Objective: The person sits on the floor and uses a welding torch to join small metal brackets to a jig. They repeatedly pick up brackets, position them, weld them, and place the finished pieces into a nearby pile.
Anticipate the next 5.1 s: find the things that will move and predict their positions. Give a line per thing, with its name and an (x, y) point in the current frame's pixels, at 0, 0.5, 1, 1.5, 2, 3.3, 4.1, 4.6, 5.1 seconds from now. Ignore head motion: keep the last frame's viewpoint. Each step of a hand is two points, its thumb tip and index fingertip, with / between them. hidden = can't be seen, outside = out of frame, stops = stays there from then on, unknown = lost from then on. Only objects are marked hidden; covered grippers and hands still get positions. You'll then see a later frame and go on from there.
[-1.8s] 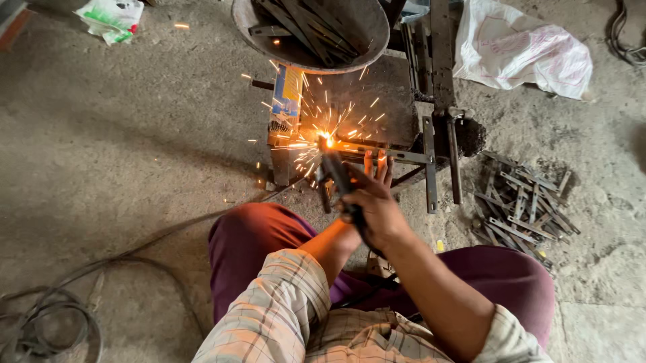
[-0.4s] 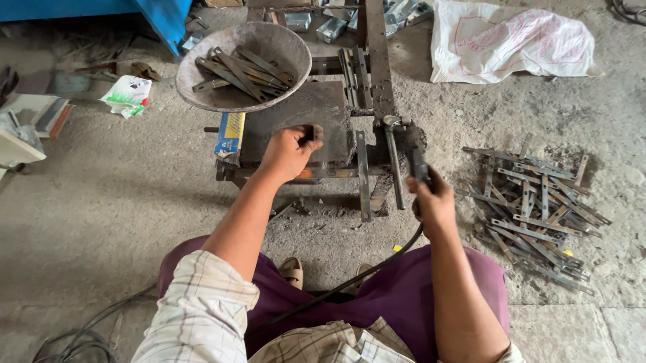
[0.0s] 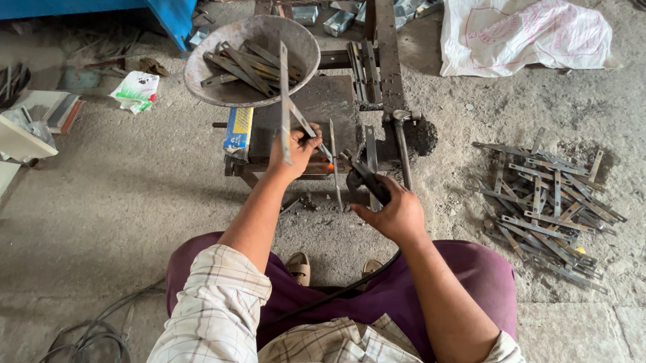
H-shaped metal bracket: (306, 126) (318, 124) (316, 123) (316, 124) (317, 123) (303, 125) (323, 130) (328, 134) (328, 135)
left hand: (318, 140)/(320, 132) (328, 141)/(328, 134) (330, 142)/(327, 135) (327, 140)/(325, 134) (329, 142)/(326, 134) (319, 145)/(317, 147) (340, 138)/(335, 136) stops
right hand: (354, 209)/(379, 175) (352, 209)/(373, 177) (351, 211)/(369, 181) (349, 212)/(370, 182) (350, 214)/(368, 184) (354, 204)/(374, 178) stops

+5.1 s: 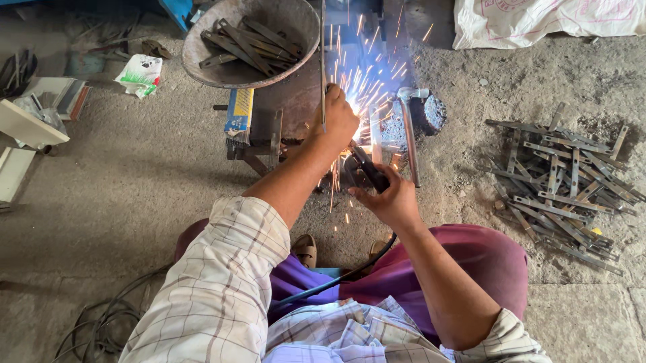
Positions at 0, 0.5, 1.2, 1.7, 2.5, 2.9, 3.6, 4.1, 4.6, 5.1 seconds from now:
black welding electrode holder: (371, 171) (426, 153) (574, 336) (589, 297) stops
H-shaped metal bracket: (328, 119) (313, 116) (374, 145) (604, 163) stops
flat metal strip with holes: hidden hidden hidden hidden hidden hidden (291, 51) (360, 103) (351, 146) (298, 144)
flat metal strip with holes: hidden hidden hidden hidden hidden hidden (300, 54) (369, 107) (411, 141) (431, 148)
left hand: (341, 121)/(336, 118) (338, 119)/(334, 115) (403, 183)/(415, 179) (412, 196)/(416, 186) (396, 231)/(402, 217) (413, 231)/(418, 212) (418, 228)/(412, 219) (389, 162)/(407, 165) (359, 174)/(350, 154) (307, 172)/(294, 149)
right hand: (352, 192)/(372, 166) (437, 158)/(434, 148) (531, 311)/(502, 301) (582, 319)/(572, 331) (420, 157)/(428, 149) (322, 86)/(329, 70) (318, 79)/(314, 43) (376, 116)/(395, 91) (429, 176)/(425, 172) (423, 187)/(422, 173)

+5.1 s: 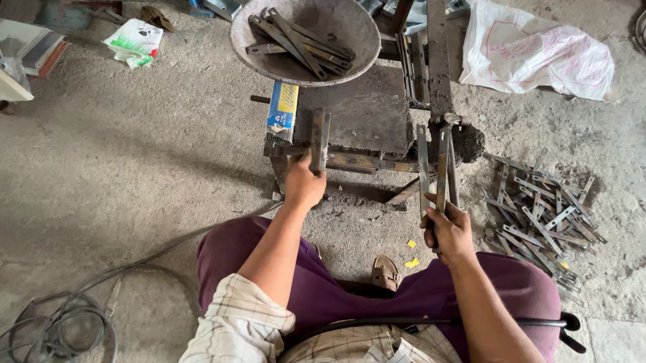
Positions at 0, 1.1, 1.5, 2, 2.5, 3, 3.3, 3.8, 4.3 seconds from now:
flat metal strip with holes: (442, 176) (434, 177) (438, 174) (445, 176) (468, 170) (447, 151) (427, 161) stops
left hand: (320, 174)/(310, 149) (328, 173)/(317, 150) (331, 170)/(319, 146) (326, 170)/(318, 147) (327, 168)/(311, 146) (312, 152)/(292, 134) (308, 151)/(293, 134) (308, 153)/(293, 138) (308, 154)/(293, 140)
right hand: (430, 210)/(427, 196) (425, 209)/(430, 194) (428, 205)/(436, 189) (440, 200)/(441, 187) (464, 190)/(467, 179) (441, 178)/(444, 171) (424, 182)/(433, 172) (417, 180)/(428, 169) (419, 180)/(429, 168)

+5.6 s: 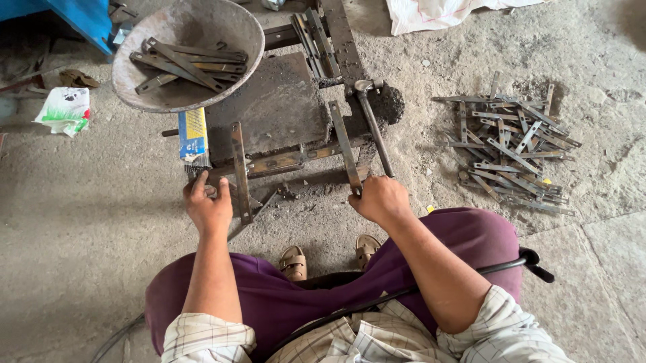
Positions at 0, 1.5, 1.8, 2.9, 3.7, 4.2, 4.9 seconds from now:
flat metal strip with holes: (241, 172) (241, 172) (241, 172) (241, 172) (241, 172) (245, 153) (241, 172)
flat metal strip with holes: hidden (309, 54) (312, 42) (288, 159) (293, 162) (299, 159) (288, 159)
left hand: (224, 182)/(207, 173) (331, 85)/(324, 78) (305, 79)/(307, 74) (292, 163)/(297, 149) (300, 166)/(303, 155) (286, 163)/(283, 133) (248, 171)/(253, 135)
right hand: (345, 202)/(373, 202) (363, 166)/(366, 165) (368, 157)/(371, 154) (405, 131)/(391, 126) (398, 131)/(388, 125) (385, 142)/(385, 132) (339, 152)/(315, 128)

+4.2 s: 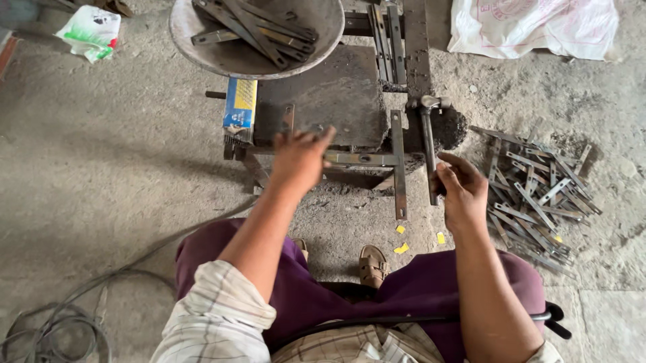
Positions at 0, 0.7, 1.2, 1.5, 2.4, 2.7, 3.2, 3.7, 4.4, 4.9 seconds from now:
black welding electrode holder: (555, 319) (555, 319) (555, 319) (555, 319) (555, 319) (530, 309) (576, 283) (432, 212) (426, 204) (424, 204)
flat metal strip with holes: (288, 136) (275, 154) stops
flat metal strip with holes: (399, 164) (386, 160) stops
flat metal strip with holes: (341, 158) (326, 154) (326, 154) (325, 153) (331, 148) stops
left hand: (327, 158)/(332, 127) (282, 155)/(299, 119) (281, 155)/(298, 119) (280, 156)/(297, 119) (283, 148)/(299, 111) (308, 170)/(312, 126) (331, 193)/(343, 155) (332, 191)/(338, 150) stops
right hand: (437, 167)/(437, 156) (380, 161)/(363, 130) (380, 159)/(364, 134) (373, 161)/(359, 131) (543, 300)/(560, 300) (550, 305)/(520, 302) (611, 271)/(575, 247) (406, 209)/(431, 188) (396, 208)/(423, 186) (394, 207)/(420, 186)

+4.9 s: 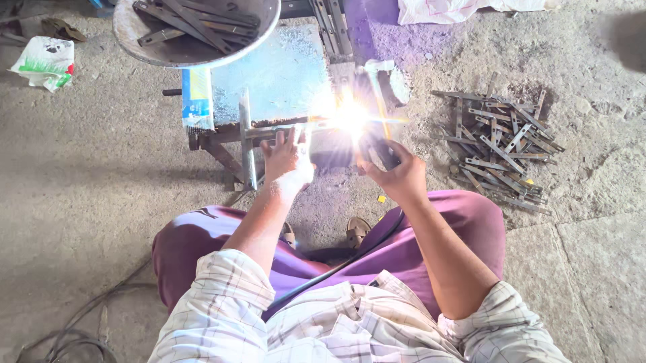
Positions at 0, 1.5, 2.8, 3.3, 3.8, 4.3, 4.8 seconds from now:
black welding electrode holder: (381, 148) (378, 151) (438, 144) (379, 176) (396, 166) (400, 168) (405, 167)
thin welding electrode rod: hidden hidden hidden hidden hidden (194, 129) (189, 189)
left hand: (311, 167)/(306, 125) (314, 168)/(306, 127) (308, 165)/(303, 128) (182, 139)/(177, 141) (195, 134)/(191, 141) (195, 126)/(194, 128) (202, 229)/(186, 233)
right hand: (364, 166)/(384, 142) (361, 169)/(381, 141) (442, 161)/(425, 133) (373, 182)/(385, 159) (383, 180)/(401, 159) (386, 182)/(403, 162) (388, 183)/(400, 169)

